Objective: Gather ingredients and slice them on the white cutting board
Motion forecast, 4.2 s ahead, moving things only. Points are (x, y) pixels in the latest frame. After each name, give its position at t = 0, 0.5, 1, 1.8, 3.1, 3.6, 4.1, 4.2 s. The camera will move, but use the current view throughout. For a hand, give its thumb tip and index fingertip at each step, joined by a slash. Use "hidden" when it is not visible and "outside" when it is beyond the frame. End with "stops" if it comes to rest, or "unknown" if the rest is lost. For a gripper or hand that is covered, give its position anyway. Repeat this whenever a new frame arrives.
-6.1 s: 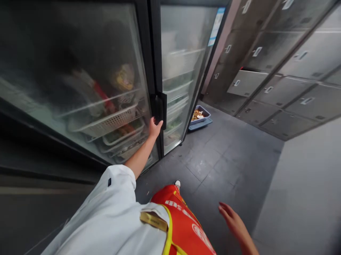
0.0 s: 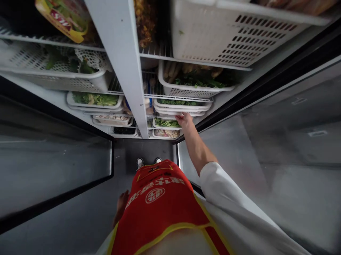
white basket of broccoli and cucumber strips: (182, 103) (183, 114) (183, 122) (193, 121) hidden hidden (200, 123) (202, 121)
white perforated basket of green vegetables: (182, 109) (183, 128) (178, 143) (178, 139) (187, 137) (188, 139) stops
white perforated basket of long green stalks: (182, 114) (182, 132) (178, 148) (178, 148) (183, 146) (185, 148) (184, 146) (185, 145)
right hand: (181, 112)/(184, 112) (181, 131)/(186, 134) (181, 149)/(183, 150) (182, 152)/(183, 150) (180, 152)/(183, 153) (181, 154)/(184, 156) (182, 154)/(182, 154) (182, 153)/(182, 152)

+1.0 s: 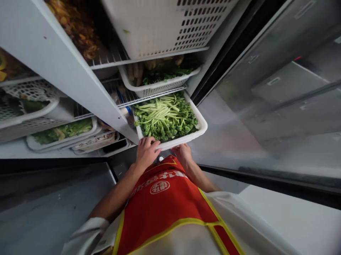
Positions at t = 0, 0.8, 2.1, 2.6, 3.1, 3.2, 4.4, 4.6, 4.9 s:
white basket of broccoli and cucumber strips: (168, 118) (176, 116) hidden hidden (184, 115) (184, 113) (183, 120) (188, 121) (195, 121)
white perforated basket of green vegetables: (172, 140) (170, 136) (177, 131) (179, 133) (182, 134) (181, 132) (182, 135) (183, 135) (189, 131)
white perforated basket of long green stalks: (173, 145) (172, 144) (175, 139) (178, 140) (176, 138) (177, 137) (177, 138) (176, 136) (178, 133)
left hand: (159, 147)/(159, 144) (161, 131)/(155, 130) unknown

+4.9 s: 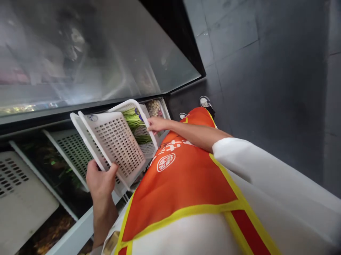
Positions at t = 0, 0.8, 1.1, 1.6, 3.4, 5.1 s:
white basket of broccoli and cucumber strips: (96, 152) (109, 146) (109, 145) (108, 146) hidden hidden
white perforated basket of green vegetables: (115, 147) (127, 137) (120, 132) (116, 140) hidden hidden
white perforated basket of long green stalks: (136, 131) (137, 131) (127, 126) (123, 138) stops
left hand: (113, 164)/(105, 164) (131, 148)/(127, 146) (126, 146)/(123, 144) (118, 145)/(111, 144) (135, 134)/(138, 131) (215, 144)/(209, 144)
right hand: (149, 131)/(149, 129) (132, 141)/(130, 138) (124, 142)/(123, 138) (131, 144)/(133, 142) (194, 125)/(195, 124) (221, 129)/(220, 124)

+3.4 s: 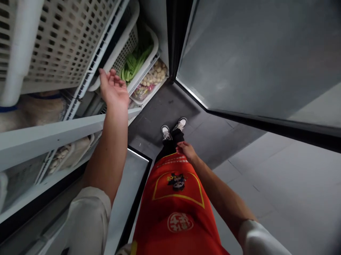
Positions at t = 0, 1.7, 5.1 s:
left hand: (98, 67)/(109, 71) (167, 168)/(160, 162) (135, 157)/(143, 148)
right hand: (178, 145)/(178, 145) (183, 162)/(184, 156) unknown

